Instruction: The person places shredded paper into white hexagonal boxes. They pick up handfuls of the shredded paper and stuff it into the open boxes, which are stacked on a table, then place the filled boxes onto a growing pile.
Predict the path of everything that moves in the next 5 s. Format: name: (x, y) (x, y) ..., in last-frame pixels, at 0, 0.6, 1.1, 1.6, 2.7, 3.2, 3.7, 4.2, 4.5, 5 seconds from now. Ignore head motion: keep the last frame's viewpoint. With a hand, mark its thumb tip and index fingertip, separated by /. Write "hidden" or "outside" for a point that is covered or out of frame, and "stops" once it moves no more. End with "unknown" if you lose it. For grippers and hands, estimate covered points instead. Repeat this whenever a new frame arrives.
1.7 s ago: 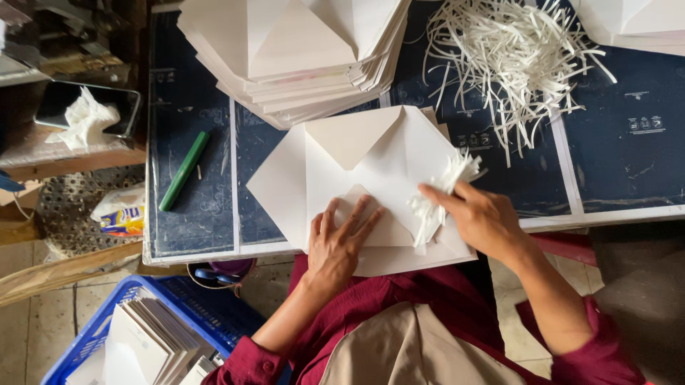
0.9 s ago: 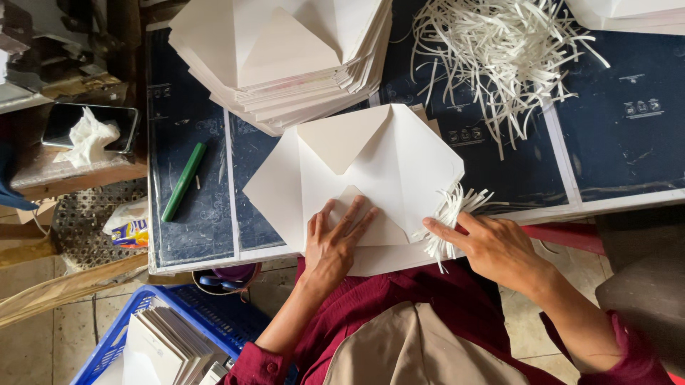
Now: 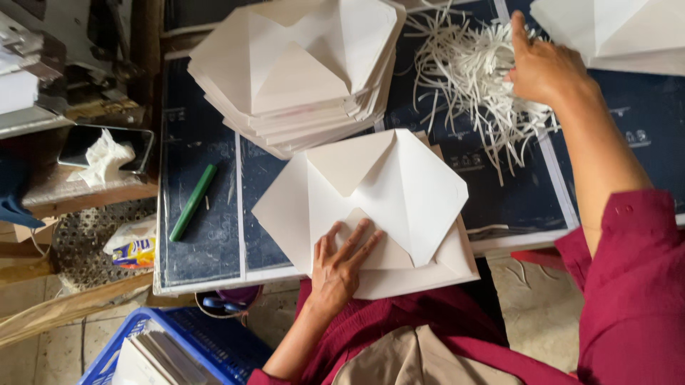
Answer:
white paper envelope: (358, 200) (357, 199) (359, 195) (366, 198) (375, 212) (394, 257) hidden hidden hidden hidden
white paper envelope: (296, 51) (296, 51) (296, 51) (296, 51) (303, 50) (363, 177) (365, 211) (356, 208) (356, 199) (361, 203)
bunch of white paper strips: hidden hidden hidden hidden hidden hidden hidden hidden (461, 228) (449, 214)
red-handled cutter: hidden hidden (538, 118) (535, 161) hidden hidden hidden hidden hidden hidden
left hand: (347, 255)/(377, 232) (346, 253)/(373, 231) (343, 254)/(375, 227) (373, 268)/(386, 231) (329, 124)/(300, 54) (371, 229)/(382, 206) (379, 267)/(405, 239) (373, 265)/(394, 236) (366, 252)/(387, 230) (371, 257)/(390, 236)
right hand: (507, 79)/(515, 12) (489, 213)/(491, 131) (507, 126)/(554, 79) (539, 174)/(533, 168) (410, 253)/(414, 188) (411, 245)/(428, 207) (461, 189)/(458, 156) (438, 171)/(420, 146) (459, 254)/(431, 242) (477, 214)/(450, 198)

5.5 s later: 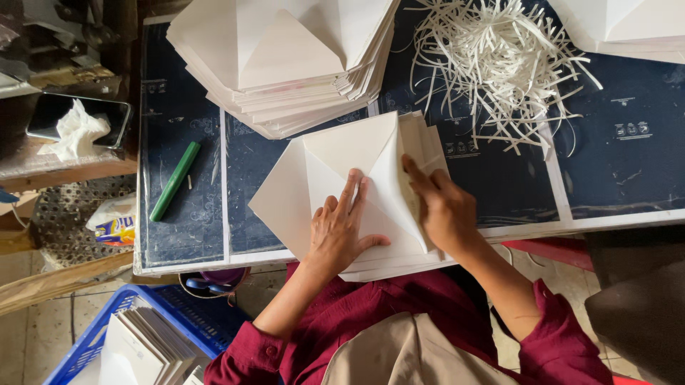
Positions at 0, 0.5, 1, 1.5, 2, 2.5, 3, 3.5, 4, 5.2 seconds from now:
white paper envelope: (285, 28) (291, 23) (354, 199) (347, 201) (335, 184) (347, 194) (351, 196) (355, 197) hidden hidden
white paper envelope: hidden hidden (284, 29) (284, 29) (284, 29) (284, 29) (284, 29) (287, 24) (344, 207) (334, 193)
bunch of white paper strips: (429, 184) (417, 167) (421, 187) (425, 208) (430, 229) (459, 181) (445, 174) (409, 177) hidden (443, 232)
red-handled cutter: hidden hidden hidden hidden (447, 233) (434, 217) (422, 202) (411, 189) hidden (451, 243)
left hand: (392, 243)/(364, 180) (321, 101)/(301, 34) (342, 259)/(381, 222) (358, 250)/(382, 223) (339, 238)/(361, 211) (347, 251)/(370, 220) (385, 247)/(361, 187) (319, 102)/(290, 18) (331, 255)/(372, 224) (332, 243)/(362, 212)
right hand: (416, 186)/(407, 165) (410, 191)/(393, 164) (441, 165)/(442, 130) (416, 144)/(403, 114) (450, 239)/(415, 229) (462, 202)/(446, 196) (418, 193)/(407, 173) (411, 199)/(393, 170) (437, 191)/(440, 182) (456, 248)/(418, 238)

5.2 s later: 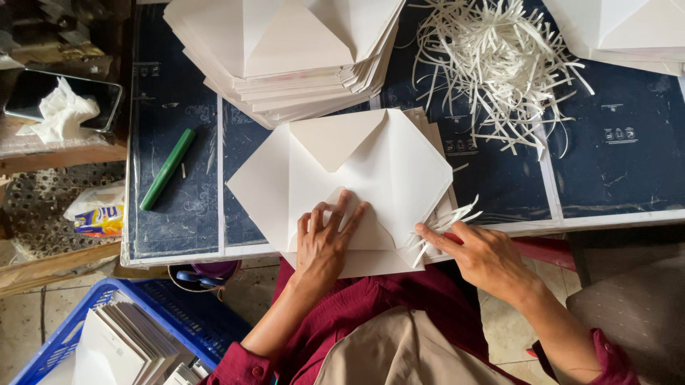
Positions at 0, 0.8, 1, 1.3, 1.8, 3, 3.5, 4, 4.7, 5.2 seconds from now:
white paper envelope: (339, 184) (368, 196) (362, 194) (357, 198) (359, 196) hidden hidden hidden hidden hidden
white paper envelope: (293, 24) (293, 24) (293, 24) (293, 24) (310, 29) (347, 201) (343, 183) (347, 184) (370, 197) (354, 193)
bunch of white paper strips: (444, 227) (455, 178) (457, 167) (423, 169) (427, 168) (408, 132) (439, 213) (445, 225) (499, 153) (428, 169)
red-handled cutter: (452, 237) (425, 201) (418, 193) (409, 180) (412, 182) hidden (445, 227) (454, 234) (430, 202) (414, 181)
left hand: (331, 236)/(364, 206) (399, 282)/(388, 206) (400, 260)/(371, 183) (371, 210)/(369, 170) (314, 94)/(317, 59) (365, 252)/(385, 225) (341, 240)/(366, 214) (341, 239)/(367, 215) (398, 268)/(365, 198) (373, 239)/(358, 179)
right hand: (457, 243)/(420, 232) (479, 174)/(478, 149) (432, 197)/(431, 187) (410, 192)/(394, 161) (417, 190)/(396, 161) (419, 145)/(408, 120) (449, 231)/(414, 218) (468, 243)/(426, 229) (498, 171)/(491, 141) (410, 189)/(396, 159)

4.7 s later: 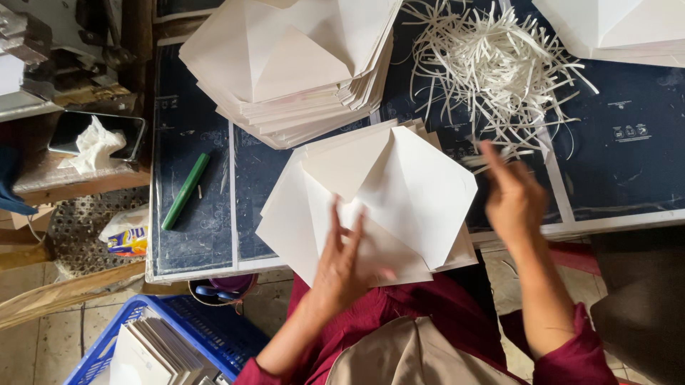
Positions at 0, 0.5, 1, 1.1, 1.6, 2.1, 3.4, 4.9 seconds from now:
white paper envelope: (293, 38) (293, 38) (293, 34) (293, 36) (288, 38) (298, 44) (345, 210) (347, 203)
bunch of white paper strips: (492, 158) (424, 178) (424, 172) (423, 175) (423, 173) (422, 175) (413, 138) (451, 233)
red-handled cutter: (428, 210) (411, 190) (408, 189) (408, 191) (408, 189) (408, 190) hidden (463, 241)
left hand: (397, 276)/(361, 210) (375, 249)/(357, 192) (350, 118)/(330, 55) (337, 110)/(337, 73) (348, 104)/(308, 39) (340, 102)/(317, 47) (359, 259)/(376, 226) (341, 252)/(368, 221)
right hand: (495, 175)/(483, 147) (409, 199)/(392, 170) (414, 201)/(393, 168) (414, 202)/(393, 169) (410, 197)/(390, 168) (412, 195)/(391, 169) (403, 163)/(386, 130) (477, 249)/(432, 238)

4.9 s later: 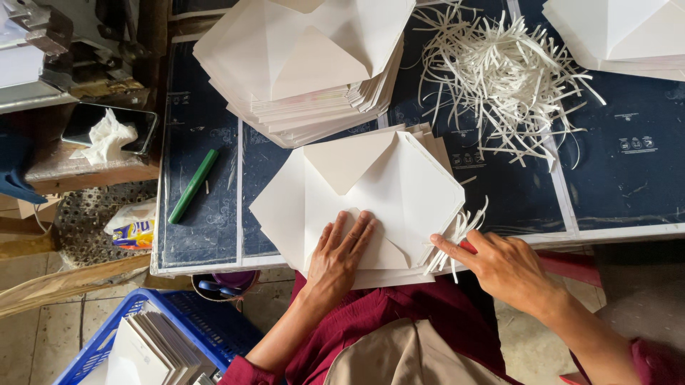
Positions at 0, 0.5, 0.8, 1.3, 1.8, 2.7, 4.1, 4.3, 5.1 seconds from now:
white paper envelope: (354, 203) (364, 211) (361, 205) (359, 206) (358, 209) (359, 218) hidden hidden hidden
white paper envelope: (307, 37) (307, 37) (307, 37) (307, 37) (307, 37) (329, 77) (340, 217) (335, 213) (332, 197)
bunch of white paper strips: (455, 237) (524, 163) (460, 160) (438, 154) (418, 177) (408, 182) (417, 138) (408, 158) (429, 239)
red-handled cutter: (467, 246) hidden hidden hidden (404, 191) (405, 192) hidden hidden (442, 245)
left hand: (345, 251)/(373, 222) (364, 277)/(391, 235) (391, 251)/(363, 186) (392, 245)/(396, 194) (348, 201)/(356, 179) (358, 166)/(357, 105) (365, 263)/(387, 234) (354, 259)/(383, 232) (340, 246)/(369, 222)
right hand: (481, 255)/(436, 242) (528, 171)/(524, 144) (437, 186)/(431, 158) (435, 177)/(416, 148) (407, 201)/(386, 172) (407, 200)/(388, 169) (415, 155)/(400, 129) (413, 176)/(397, 144) (451, 250)/(410, 241)

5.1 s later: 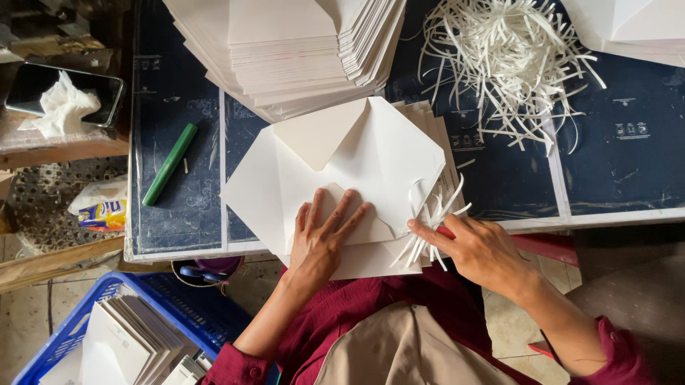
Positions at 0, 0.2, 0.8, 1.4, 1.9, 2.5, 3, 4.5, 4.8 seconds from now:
white paper envelope: (332, 180) (333, 181) (344, 185) (367, 186) (365, 198) (372, 204) hidden hidden hidden
white paper envelope: (278, 13) (278, 13) (278, 13) (278, 13) (278, 13) (345, 71) (350, 198) (366, 192) (361, 191)
bunch of white paper strips: (430, 225) (424, 213) (424, 210) (420, 169) (415, 184) (422, 180) (422, 135) (479, 153) (414, 175)
red-handled cutter: (444, 231) (434, 220) (436, 214) (423, 205) (413, 198) (418, 194) hidden hidden (410, 187)
left hand: (336, 230)/(367, 206) (337, 230)/(368, 207) (340, 233)/(369, 209) (384, 242)/(367, 173) (388, 139)/(372, 107) (327, 118)/(342, 95) (356, 251)/(386, 225) (381, 244)/(352, 185) (356, 214)/(342, 184)
right hand: (453, 236)/(412, 226) (442, 227)/(404, 215) (441, 218)/(406, 208) (420, 186)/(400, 162) (416, 204)/(395, 177) (420, 199)/(401, 173) (418, 160)/(404, 124) (459, 184)/(446, 184) (406, 196)/(391, 165)

